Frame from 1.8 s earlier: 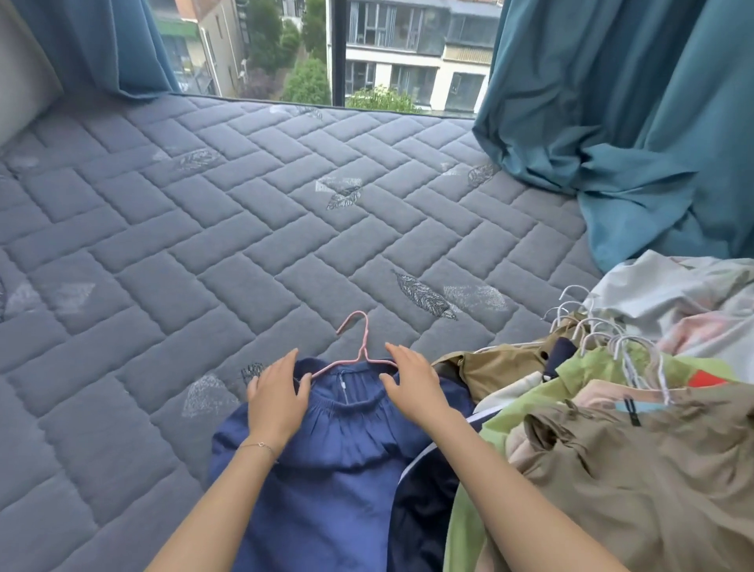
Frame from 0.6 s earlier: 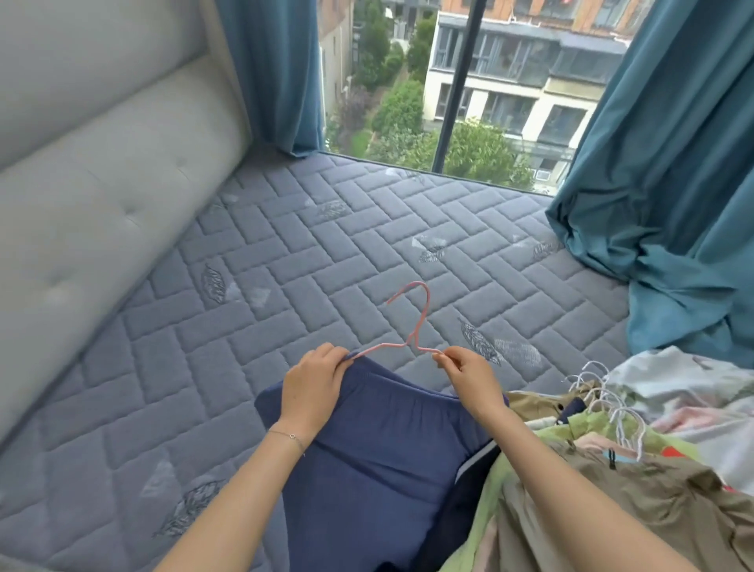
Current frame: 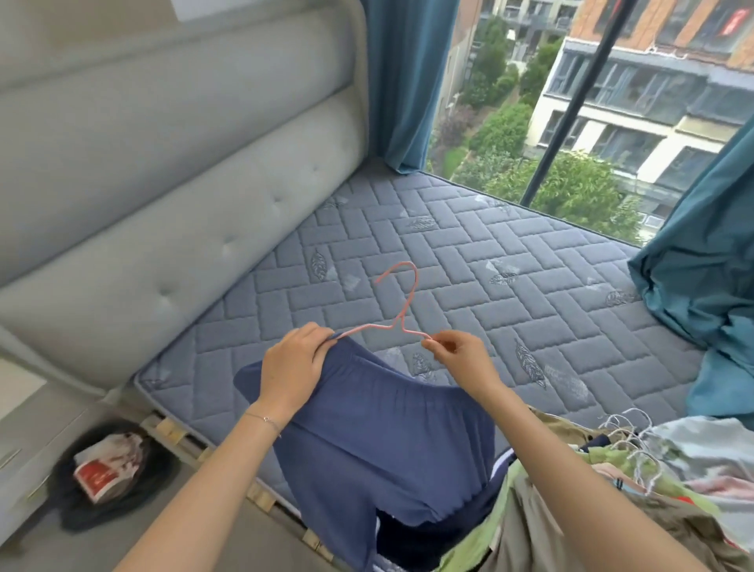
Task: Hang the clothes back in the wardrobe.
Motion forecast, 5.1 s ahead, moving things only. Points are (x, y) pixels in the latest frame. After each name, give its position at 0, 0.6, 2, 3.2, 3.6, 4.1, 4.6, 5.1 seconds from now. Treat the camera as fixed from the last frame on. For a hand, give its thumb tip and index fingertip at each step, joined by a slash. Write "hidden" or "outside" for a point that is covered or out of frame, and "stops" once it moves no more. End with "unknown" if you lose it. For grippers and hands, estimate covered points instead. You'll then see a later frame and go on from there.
blue trousers on pink hanger: (377, 436) (335, 486) outside hidden hidden hidden hidden hidden
left hand: (332, 337)/(334, 343) (199, 426)/(212, 424) unknown
right hand: (424, 344)/(430, 355) (362, 399)/(373, 419) outside unknown

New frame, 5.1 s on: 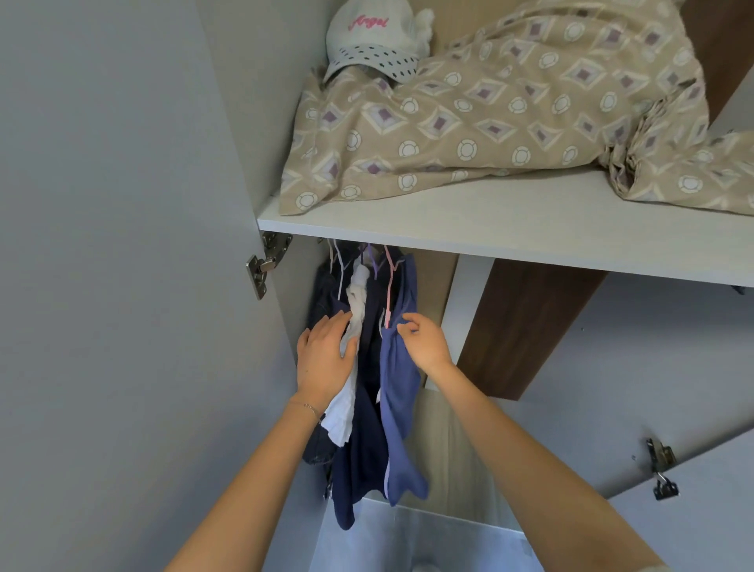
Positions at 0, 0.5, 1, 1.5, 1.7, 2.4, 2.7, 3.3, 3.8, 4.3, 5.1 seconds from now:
left hand: (351, 339)/(347, 315) (330, 355)/(322, 323) outside unknown
right hand: (404, 327)/(405, 317) (406, 345)/(409, 311) outside/(265, 535) unknown

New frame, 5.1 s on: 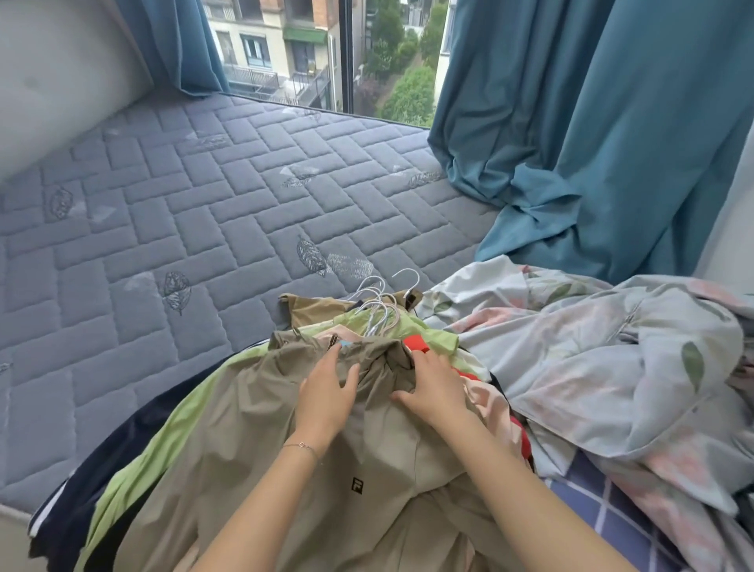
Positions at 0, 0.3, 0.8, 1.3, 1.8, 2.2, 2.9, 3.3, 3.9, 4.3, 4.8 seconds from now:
khaki jacket on hanger: (353, 472) (352, 485) (352, 504) (344, 495) (317, 495) outside hidden hidden hidden hidden hidden
pale pink top on hanger: (492, 410) (492, 410) (492, 410) (486, 414) (432, 443) outside hidden hidden hidden hidden hidden
left hand: (356, 366)/(341, 340) (350, 375)/(337, 363) (361, 378)/(357, 381) (337, 393)/(339, 389) (288, 368)/(291, 361) outside/(2, 381) unknown
right hand: (394, 391)/(413, 361) (412, 391)/(406, 375) (378, 413)/(383, 406) (406, 389)/(417, 366) (374, 356)/(397, 371) (125, 354)/(143, 390) unknown

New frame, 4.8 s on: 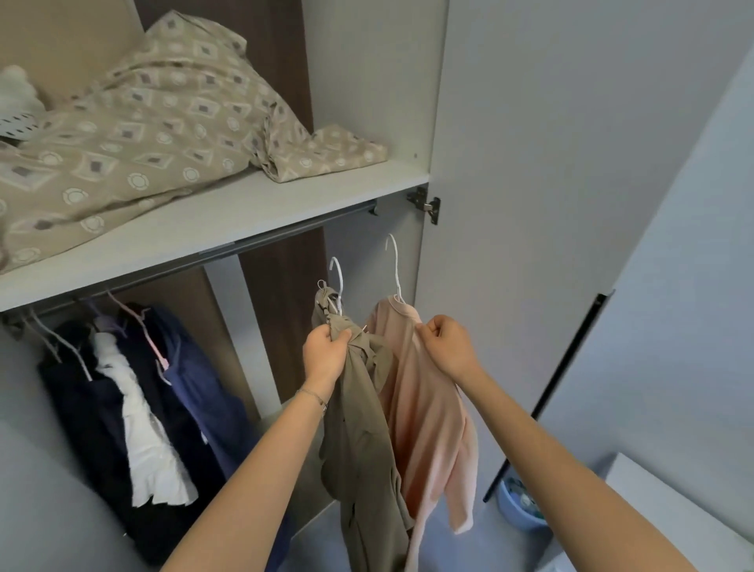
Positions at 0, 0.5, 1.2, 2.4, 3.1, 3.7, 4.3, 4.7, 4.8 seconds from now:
khaki jacket on hanger: (359, 442) (346, 399) (345, 361) (373, 343) (381, 342) (371, 336) (371, 336) hidden hidden
pale pink top on hanger: (426, 419) (412, 324) (398, 304) (417, 286) (417, 286) (417, 286) hidden hidden hidden
left hand: (348, 328)/(353, 329) (335, 288)/(337, 289) (334, 259)/(335, 260) (367, 245)/(366, 250) (371, 251)/(365, 248) (300, 349)/(267, 340) outside unknown
right hand: (422, 325)/(431, 339) (404, 265)/(412, 273) (392, 250)/(395, 257) (403, 256)/(403, 248) (401, 260)/(397, 249) (337, 331)/(319, 306) outside unknown

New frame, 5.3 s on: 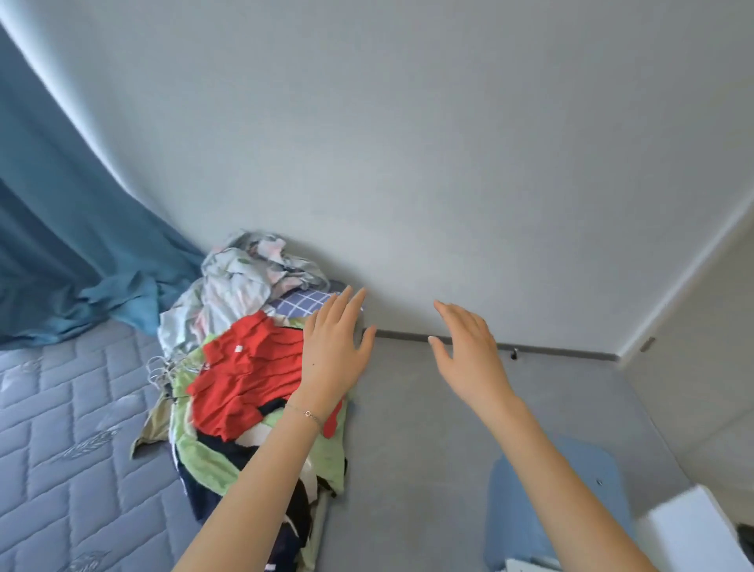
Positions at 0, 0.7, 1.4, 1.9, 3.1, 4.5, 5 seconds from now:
red polo shirt on hanger: (253, 377) (253, 377) (253, 377) (253, 377) (271, 358) stops
black top on hanger: (273, 407) (273, 407) (273, 407) (273, 407) (273, 407) (263, 340) (254, 337)
left hand: (366, 324)/(357, 291) (246, 286)/(228, 270) (201, 278)/(181, 271) (187, 316)/(167, 319) (219, 343)/(213, 363) (226, 348)/(220, 359) (220, 349)/(218, 344)
right hand: (429, 331)/(432, 297) (293, 260)/(282, 244) (232, 246)/(214, 240) (214, 298)/(197, 298) (235, 337)/(232, 338) (220, 334)/(230, 319) (208, 315)/(221, 292)

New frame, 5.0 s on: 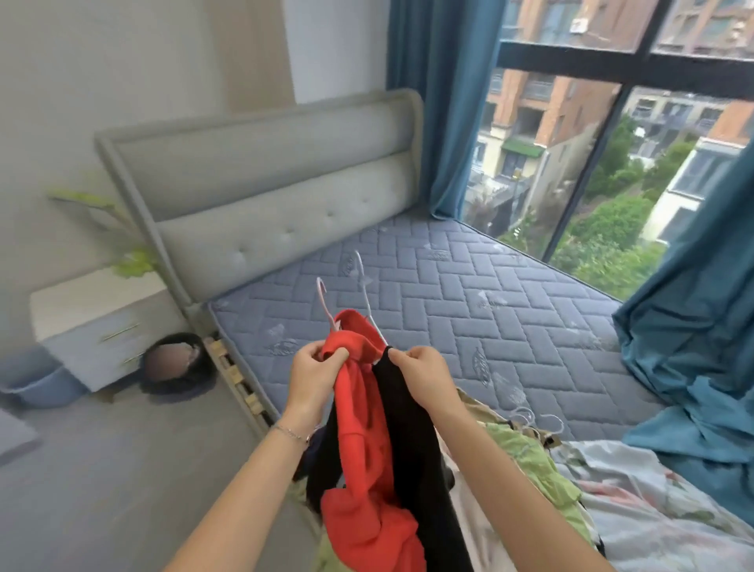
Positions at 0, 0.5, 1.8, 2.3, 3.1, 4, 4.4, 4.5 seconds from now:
red polo shirt on hanger: (365, 454) (105, 434) outside outside outside outside outside outside
black top on hanger: (418, 460) (91, 408) outside outside outside outside outside outside
left hand: (335, 354)/(338, 352) (18, 334)/(19, 324) outside outside outside outside outside outside
right hand: (383, 351)/(405, 368) (106, 297)/(122, 314) outside outside outside outside outside outside

